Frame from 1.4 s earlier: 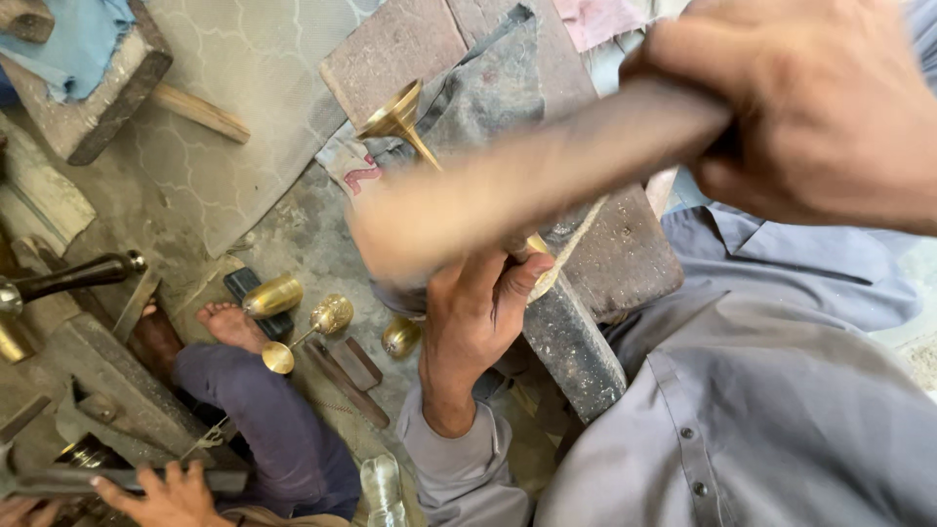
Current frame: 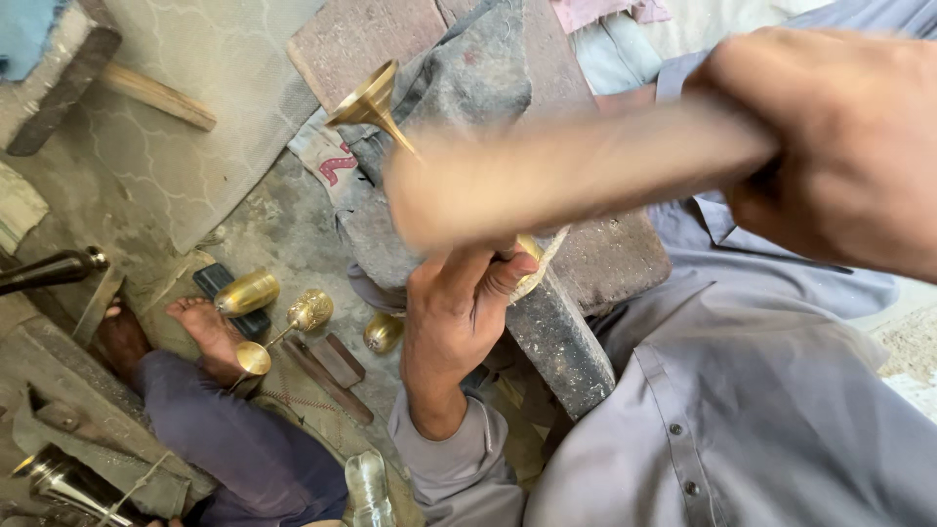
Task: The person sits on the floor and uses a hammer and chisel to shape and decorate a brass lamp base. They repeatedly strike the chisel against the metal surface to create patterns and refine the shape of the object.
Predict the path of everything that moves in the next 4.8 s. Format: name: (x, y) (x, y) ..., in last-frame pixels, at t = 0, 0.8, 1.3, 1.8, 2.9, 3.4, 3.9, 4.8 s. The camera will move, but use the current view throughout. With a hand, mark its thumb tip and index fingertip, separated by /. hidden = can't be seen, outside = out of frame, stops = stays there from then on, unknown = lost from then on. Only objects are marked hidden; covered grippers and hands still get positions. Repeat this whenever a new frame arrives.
wooden striking stick: (622, 161) (661, 129) (674, 121) hidden (573, 220) (520, 213) (560, 167) (664, 97)
small metal chisel: hidden hidden (444, 265) (461, 281) hidden hidden hidden (515, 249)
left hand: (529, 263)/(508, 234) (530, 241)/(504, 214) (488, 263)/(467, 232) (498, 266)/(466, 260) (497, 264)/(476, 272) (494, 262)/(475, 260) (500, 254)/(477, 253) (545, 253)/(517, 230)
right hand: (733, 148)/(706, 97) (770, 139)/(714, 65) (799, 116)/(744, 42) unknown

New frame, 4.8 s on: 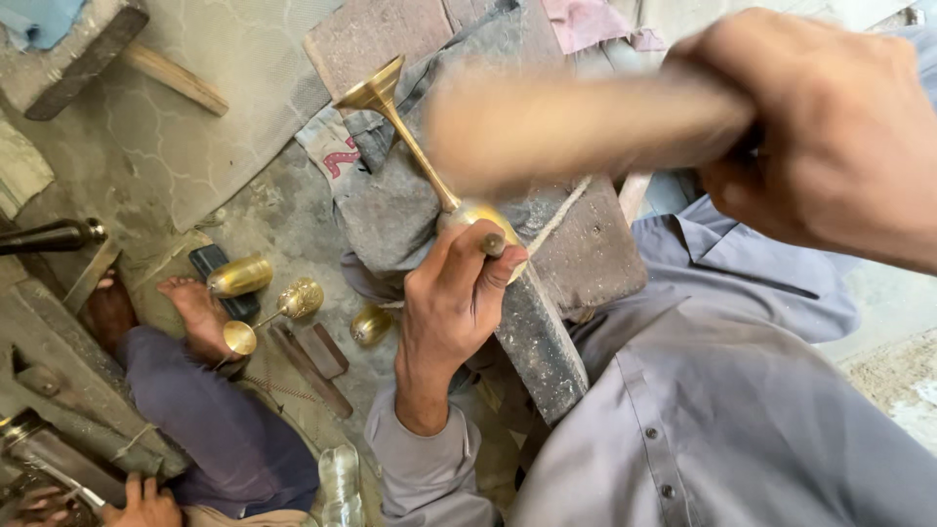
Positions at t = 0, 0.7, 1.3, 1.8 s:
wooden striking stick: (630, 120) (618, 154) (604, 134) (602, 148)
small metal chisel: (492, 244) (471, 269) stops
left hand: (519, 250)/(495, 226) (498, 279)/(473, 260) (496, 284)/(479, 265) (499, 282)/(481, 266)
right hand: (725, 139)/(685, 69) (678, 162)/(633, 96) (634, 152)/(596, 107) (610, 162)/(579, 119)

